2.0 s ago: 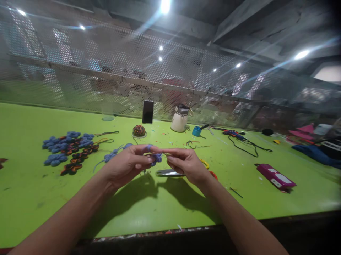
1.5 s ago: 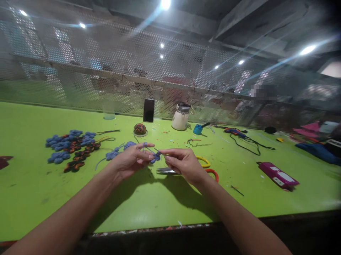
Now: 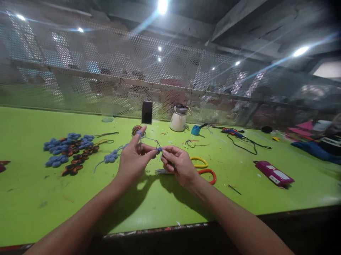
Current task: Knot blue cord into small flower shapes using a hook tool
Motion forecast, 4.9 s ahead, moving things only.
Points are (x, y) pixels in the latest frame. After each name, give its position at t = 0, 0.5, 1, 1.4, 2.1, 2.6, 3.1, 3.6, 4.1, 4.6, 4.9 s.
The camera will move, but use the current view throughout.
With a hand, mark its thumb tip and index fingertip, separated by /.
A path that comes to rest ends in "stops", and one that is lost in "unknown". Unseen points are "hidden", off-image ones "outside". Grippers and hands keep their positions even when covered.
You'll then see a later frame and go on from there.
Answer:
blue yarn flower in progress: (158, 150) (155, 157) (155, 159) (154, 158) (155, 159) (156, 161) (158, 163) (159, 158) (157, 159) (158, 157) (156, 160)
crochet hook: (161, 149) (163, 151) (166, 153) (166, 154) (163, 152) (164, 156) (164, 157) (166, 157) (164, 153) stops
left hand: (159, 152)/(147, 128) (157, 154)/(150, 134) (158, 155)/(148, 133) (157, 155)/(150, 134) (159, 157)/(155, 138) (160, 159)/(158, 144) (160, 163)/(156, 137) (162, 158)/(159, 139) (160, 158)/(159, 143) (160, 157)/(156, 136) (158, 158)/(157, 142)
right hand: (162, 152)/(162, 152) (164, 154)/(162, 150) (170, 156)/(167, 156) (171, 157)/(168, 157) (165, 155)/(165, 157) (164, 154)/(163, 156) (163, 158)/(157, 153) (162, 153)/(157, 145) (165, 154)/(158, 148) stops

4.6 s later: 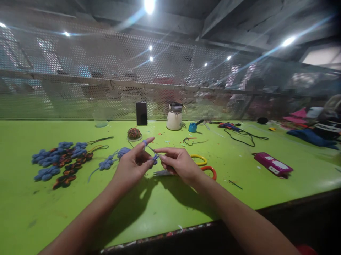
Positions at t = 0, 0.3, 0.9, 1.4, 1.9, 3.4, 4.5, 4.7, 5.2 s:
blue yarn flower in progress: (155, 160) (152, 163) (148, 161) (147, 160) (147, 163) (148, 164) (151, 162) (153, 161) (153, 166)
left hand: (156, 160)/(151, 138) (154, 161)/(153, 144) (153, 157)/(145, 138) (150, 155)/(143, 136) (151, 156)/(146, 136) (152, 157)/(146, 135) (154, 158)/(154, 143) (155, 159)/(154, 142) (156, 166)/(148, 136)
right hand: (159, 158)/(153, 151) (161, 158)/(153, 152) (159, 159)/(152, 152) (163, 159)/(154, 154) (167, 160)/(158, 157) (169, 160)/(159, 159) (162, 158)/(155, 155) (162, 158)/(155, 150) (159, 162)/(152, 157)

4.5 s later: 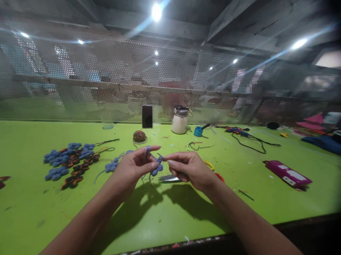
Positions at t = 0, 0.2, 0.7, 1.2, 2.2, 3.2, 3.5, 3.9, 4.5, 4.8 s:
blue yarn flower in progress: (157, 167) (159, 166) (159, 171) (162, 162) (155, 172) (157, 178) (157, 168) (153, 161) (154, 161) (149, 165)
crochet hook: (165, 159) (166, 159) (164, 165) (166, 161) (163, 167) (162, 174) (159, 166) (159, 161) (158, 159) (154, 162)
left hand: (161, 163)/(160, 148) (162, 164)/(160, 146) (162, 171)/(154, 139) (161, 164)/(161, 145) (157, 169)/(160, 159) (162, 174)/(163, 167) (159, 169)/(160, 161) (153, 162)/(161, 155) (157, 161)/(156, 147) (153, 164)/(155, 152)
right hand: (168, 163)/(161, 159) (168, 163)/(161, 155) (165, 167)/(158, 161) (166, 160)/(161, 152) (171, 170)/(161, 166) (180, 177)/(161, 174) (177, 175)/(159, 167) (164, 168)/(156, 161) (165, 166)/(157, 159) (171, 168)/(155, 161)

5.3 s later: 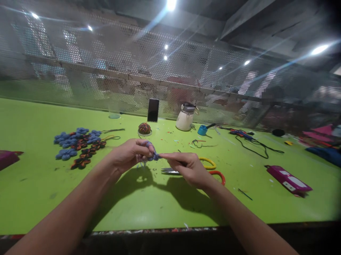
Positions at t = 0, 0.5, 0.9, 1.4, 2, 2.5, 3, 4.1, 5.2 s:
blue yarn flower in progress: (153, 157) (157, 156) (157, 155) (159, 156) (158, 158) (158, 156) (157, 160) (162, 157) (165, 155)
crochet hook: (161, 157) (167, 154) (167, 155) (167, 155) (167, 156) (167, 156) (165, 159) (169, 155) (172, 151)
left hand: (154, 156)/(154, 153) (157, 157)/(163, 142) (157, 154)/(161, 140) (163, 159)/(163, 139) (161, 161)/(163, 140) (162, 159)/(164, 140) (160, 159)/(163, 147) (166, 157)/(166, 142) (168, 153)/(168, 137)
right hand: (171, 163)/(159, 156) (169, 158)/(162, 150) (168, 159)/(161, 152) (170, 159)/(162, 152) (169, 159)/(162, 152) (170, 160)/(161, 154) (170, 164)/(161, 159) (170, 157)/(162, 153) (175, 155)/(171, 151)

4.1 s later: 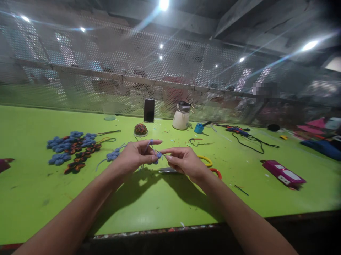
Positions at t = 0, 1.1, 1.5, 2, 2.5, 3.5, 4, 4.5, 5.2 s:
left hand: (161, 158)/(161, 142) (162, 154)/(162, 137) (160, 155)/(161, 138) (159, 155)/(160, 142) (160, 156)/(159, 147) (162, 155)/(152, 130) (161, 157)/(151, 133) (162, 159)/(154, 136) (162, 158)/(154, 136)
right hand: (165, 157)/(157, 153) (169, 155)/(165, 151) (174, 154)/(167, 152) (175, 156)/(169, 154) (174, 156)/(168, 154) (169, 155)/(161, 145) (168, 156)/(160, 148) stops

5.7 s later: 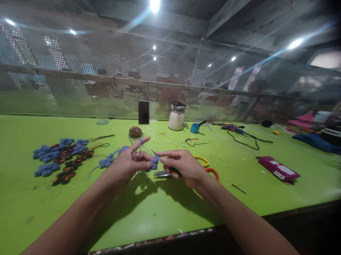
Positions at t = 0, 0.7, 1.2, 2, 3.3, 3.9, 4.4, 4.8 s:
blue yarn flower in progress: (154, 164) (155, 163) (155, 153) (153, 159) (154, 168) (155, 168) (155, 159) (154, 155)
crochet hook: (159, 157) (159, 158) (160, 157) (161, 153) (160, 165) (158, 160) (157, 158) (156, 156)
left hand: (156, 163)/(148, 139) (157, 164)/(148, 136) (156, 160)/(157, 137) (154, 157)/(150, 140) (157, 162)/(156, 150) (157, 163)/(157, 151) (155, 159)/(155, 138) (154, 156)/(148, 135)
right hand: (159, 160)/(154, 154) (160, 161)/(154, 155) (159, 156)/(154, 149) (163, 159)/(156, 150) (176, 167)/(159, 166) (175, 171)/(159, 166) (172, 164)/(157, 158) (157, 160)/(152, 154)

